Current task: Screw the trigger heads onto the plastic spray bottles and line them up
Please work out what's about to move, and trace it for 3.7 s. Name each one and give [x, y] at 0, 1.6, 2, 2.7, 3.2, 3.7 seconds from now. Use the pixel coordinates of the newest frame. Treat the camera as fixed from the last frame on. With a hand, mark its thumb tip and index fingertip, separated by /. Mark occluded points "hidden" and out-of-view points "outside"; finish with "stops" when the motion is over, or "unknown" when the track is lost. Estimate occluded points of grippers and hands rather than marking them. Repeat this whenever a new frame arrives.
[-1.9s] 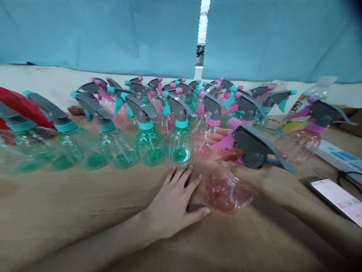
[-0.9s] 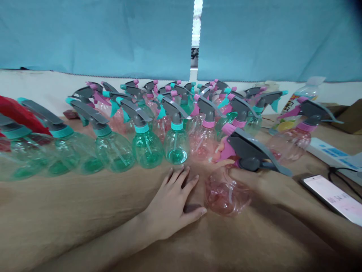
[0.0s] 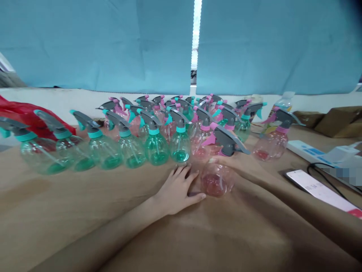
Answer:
pink spray bottle with grey trigger head: [221, 165] [256, 138] [250, 135] [251, 131] stops
pink spray bottle with grey trigger head: [275, 138] [275, 138] [275, 138] [275, 138] [272, 135] [290, 142]
left hand: [206, 197]/[199, 174] [248, 194]/[245, 175] [247, 194]/[244, 175] [252, 187]/[249, 171] [257, 185]/[261, 175] [249, 199]/[259, 187]
right hand: [209, 155]/[211, 137] [251, 136]/[265, 137] [247, 133]/[252, 129] [262, 136]/[258, 129] [280, 127]/[280, 125] [297, 130]/[295, 133]

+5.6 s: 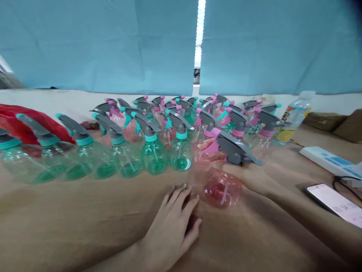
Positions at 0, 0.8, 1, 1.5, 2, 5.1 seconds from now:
pink spray bottle with grey trigger head: hidden [229, 174] [229, 174] [227, 174] [227, 174] [226, 181]
left hand: [196, 219]/[199, 200] [193, 212]/[193, 188] stops

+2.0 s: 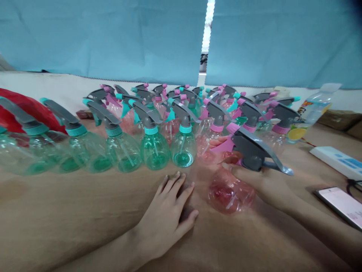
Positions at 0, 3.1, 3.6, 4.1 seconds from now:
pink spray bottle with grey trigger head: [239, 175] [241, 186] stops
right hand: [226, 163]/[225, 168] [229, 175]/[226, 180] [228, 176]/[228, 180] [231, 174]/[232, 185]

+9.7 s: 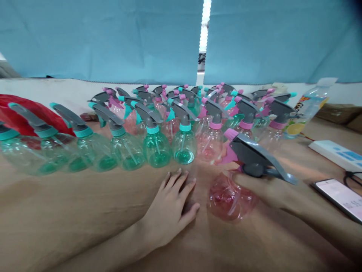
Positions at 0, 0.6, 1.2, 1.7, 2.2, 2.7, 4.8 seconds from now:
pink spray bottle with grey trigger head: [238, 181] [235, 186] [259, 189] [330, 141] [303, 131] [301, 131] hidden
green spray bottle with grey trigger head: [19, 150] [19, 150] [19, 150] hidden hidden hidden [10, 166]
left hand: [197, 205]/[196, 182] [197, 206]/[195, 183] [201, 205]/[201, 186] [276, 200]/[272, 182] [292, 189]/[287, 175] [290, 189]/[285, 174] unknown
right hand: [230, 169]/[239, 178] [219, 182]/[227, 168] [255, 198]/[250, 179] [328, 139]/[320, 131] [300, 129]/[294, 125] [304, 133]/[311, 117] [22, 193]/[34, 180]

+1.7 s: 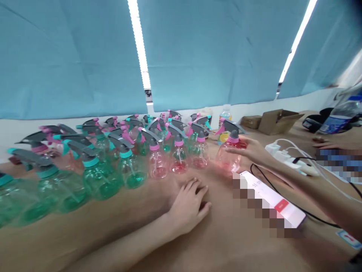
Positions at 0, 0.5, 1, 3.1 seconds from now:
pink spray bottle with grey trigger head: [229, 150] [221, 144] [220, 144] hidden
left hand: [209, 204]/[208, 189] [220, 191]/[219, 180] [219, 191]/[217, 179] unknown
right hand: [226, 149]/[226, 144] [217, 143]/[217, 140] [218, 147]/[224, 133] outside

